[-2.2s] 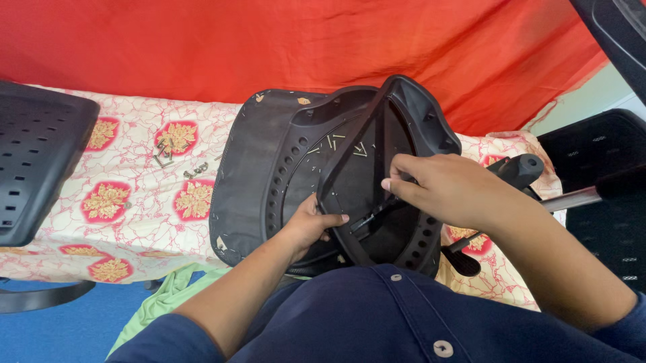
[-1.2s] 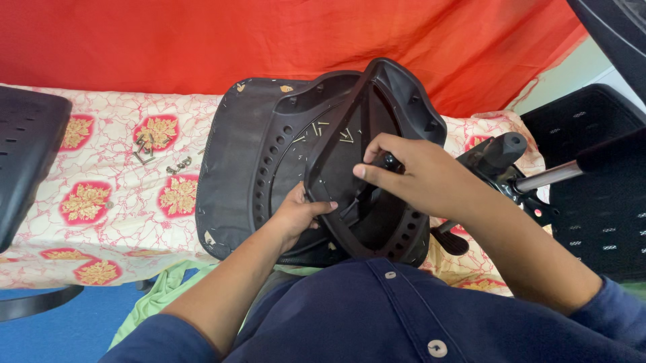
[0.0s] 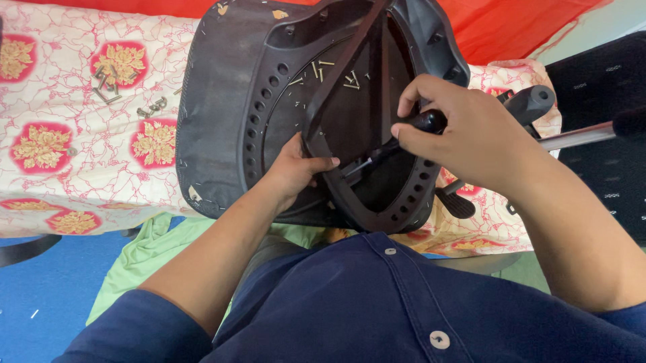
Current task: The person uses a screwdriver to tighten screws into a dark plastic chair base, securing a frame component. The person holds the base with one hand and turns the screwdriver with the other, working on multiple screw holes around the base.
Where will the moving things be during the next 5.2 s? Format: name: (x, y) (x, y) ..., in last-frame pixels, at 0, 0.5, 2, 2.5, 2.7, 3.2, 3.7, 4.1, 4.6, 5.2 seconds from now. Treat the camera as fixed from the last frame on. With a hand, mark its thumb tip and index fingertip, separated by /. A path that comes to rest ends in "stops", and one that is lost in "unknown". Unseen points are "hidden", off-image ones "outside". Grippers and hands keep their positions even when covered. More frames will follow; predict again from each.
black-handled screwdriver: (397, 142) (402, 141) (404, 152) (380, 136) (378, 139) (416, 117) (414, 118) (413, 117) (450, 118) (450, 124)
black plastic loop armrest: (382, 113) (383, 113) (383, 113) (382, 113) (382, 114) (381, 114) (389, 115) (434, 113) stops
small dark screw: hidden hidden hidden hidden hidden (345, 151) (338, 152) (329, 153) hidden hidden
left hand: (337, 163)/(326, 141) (337, 163)/(327, 140) (337, 164)/(327, 139) (337, 164)/(325, 139) (337, 164)/(325, 140) (337, 166)/(328, 141) (333, 170)/(311, 153) (332, 162)/(324, 154) (321, 127)/(312, 130) (336, 143)/(329, 126)
right hand: (395, 134)/(406, 114) (401, 145)/(411, 109) (417, 171)/(409, 135) (390, 144)/(385, 119) (404, 96)/(380, 120) (486, 70)/(454, 96) (486, 68)/(457, 86) (481, 74)/(456, 88) (528, 84)/(499, 96) (521, 93)/(492, 99)

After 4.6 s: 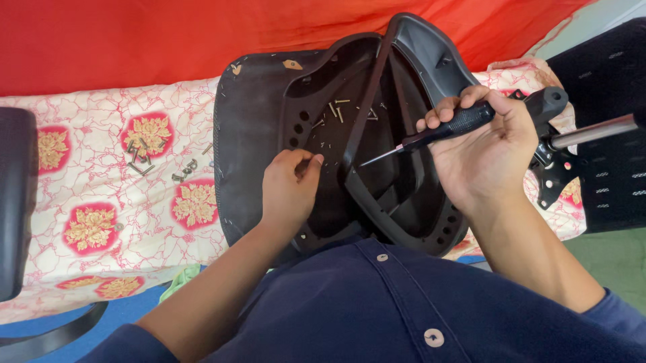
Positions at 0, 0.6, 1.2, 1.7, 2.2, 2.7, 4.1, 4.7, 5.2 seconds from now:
black-handled screwdriver: (432, 134) (433, 139) (412, 139) (397, 132) (399, 131) (398, 129) (396, 123) (386, 122) (361, 125)
black plastic loop armrest: (412, 133) (412, 133) (409, 133) (411, 136) (414, 135) (414, 136) (408, 135) (400, 136) (382, 140)
left hand: (321, 157)/(314, 160) (338, 169)/(331, 154) (355, 186)/(346, 158) (357, 188)/(353, 160) (358, 187)/(352, 160) (360, 188)/(351, 158) (353, 181)/(344, 153) (345, 182)/(338, 156) (333, 185)/(332, 157)
right hand: (497, 94)/(472, 108) (492, 102)/(467, 111) (461, 100)/(441, 112) (439, 83)/(421, 93) (441, 75)/(410, 102) (433, 83)/(423, 90) (437, 74)/(420, 91) (413, 73)/(406, 86) (390, 79)/(362, 91)

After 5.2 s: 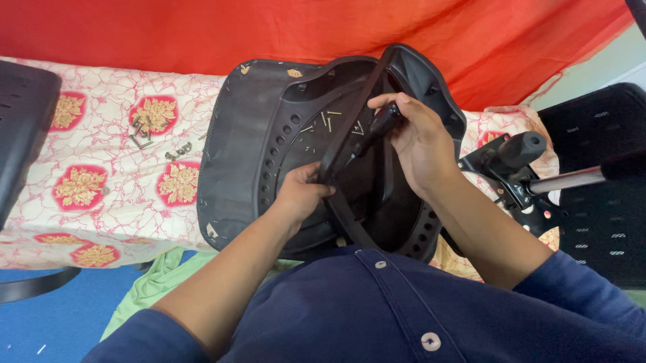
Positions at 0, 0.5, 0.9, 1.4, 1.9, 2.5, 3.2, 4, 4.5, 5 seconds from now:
black-handled screwdriver: (370, 136) (380, 146) (394, 145) (422, 145) (436, 152) (447, 152) (440, 143) (437, 148) (437, 144) (434, 152)
black plastic loop armrest: (391, 153) (392, 153) (401, 152) (420, 156) (433, 159) (440, 158) (433, 157) (431, 159) stops
left hand: (332, 191)/(334, 165) (335, 188)/(340, 165) (343, 187)/(342, 161) (364, 189)/(362, 162) (378, 192)/(373, 161) (383, 191)/(377, 161) (378, 189)/(367, 156) (375, 192)/(366, 158) (372, 193)/(369, 156) (374, 199)/(368, 155)
right hand: (405, 97)/(377, 104) (414, 100)/(403, 114) (442, 104)/(416, 116) (460, 106)/(449, 111) (481, 105)/(461, 127) (510, 107)/(476, 126) (489, 105)/(455, 103) (488, 105)/(460, 121) (489, 102)/(460, 117) (482, 113)/(469, 122)

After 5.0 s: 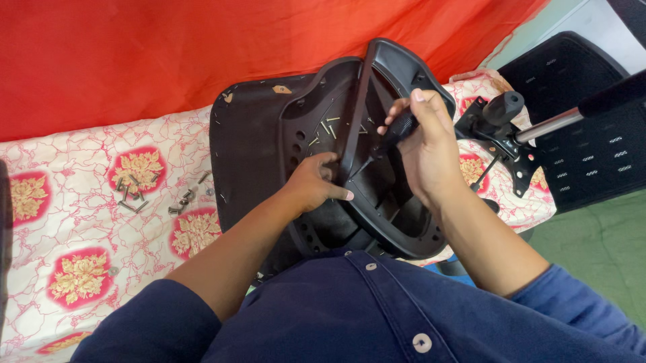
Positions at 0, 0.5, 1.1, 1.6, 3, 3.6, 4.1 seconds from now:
right hand: (420, 95)/(412, 106) (410, 98)/(391, 113) (405, 134)/(408, 118) (400, 148)/(399, 121) (394, 143)/(407, 118) stops

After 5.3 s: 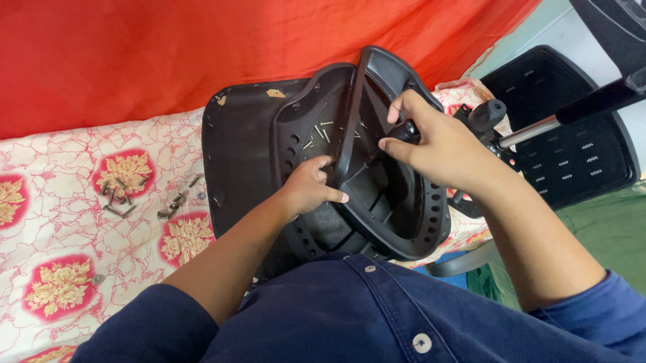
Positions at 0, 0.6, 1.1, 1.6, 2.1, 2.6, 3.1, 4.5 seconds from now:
black-handled screwdriver: (392, 143) (396, 145) (393, 138) (384, 149) (360, 142) (349, 144) (335, 149) (313, 160)
black plastic loop armrest: (391, 152) (391, 149) (387, 149) (386, 152) (379, 153) (371, 152) (360, 155) (331, 173)
left hand: (343, 199)/(336, 163) (340, 196)/(324, 156) (337, 197)/(320, 183) (333, 197)/(311, 188) (325, 195)/(305, 188) (316, 196)/(296, 197) (308, 195)/(287, 197) (258, 176)/(242, 163)
right hand: (379, 145)/(392, 120) (392, 150)/(403, 128) (391, 144)/(402, 125) (389, 119)/(396, 116) (379, 115)/(364, 116) (370, 113)/(358, 119) (349, 118)/(344, 122) (345, 96)/(328, 135)

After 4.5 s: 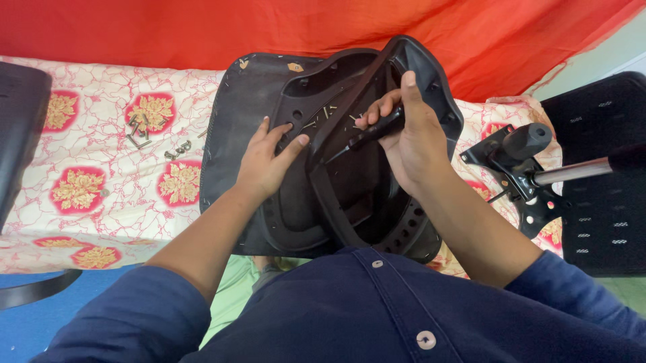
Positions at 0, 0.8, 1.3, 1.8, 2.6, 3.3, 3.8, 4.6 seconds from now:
black-handled screwdriver: (368, 133) (375, 129) (362, 124) (356, 125) (373, 121) stops
black plastic loop armrest: (384, 149) (394, 149) (396, 150) (393, 148) (395, 142) stops
left hand: (304, 141)/(288, 126) (330, 164)/(298, 129) (329, 162)/(300, 131) (328, 161)/(297, 134) (330, 157)/(300, 134) stops
right hand: (419, 73)/(390, 110) (420, 82)/(386, 91) (392, 80)/(361, 105) (380, 80)/(371, 94) (407, 80)/(396, 88) (411, 86)/(393, 99) (414, 78)/(392, 99) (410, 78)/(386, 89)

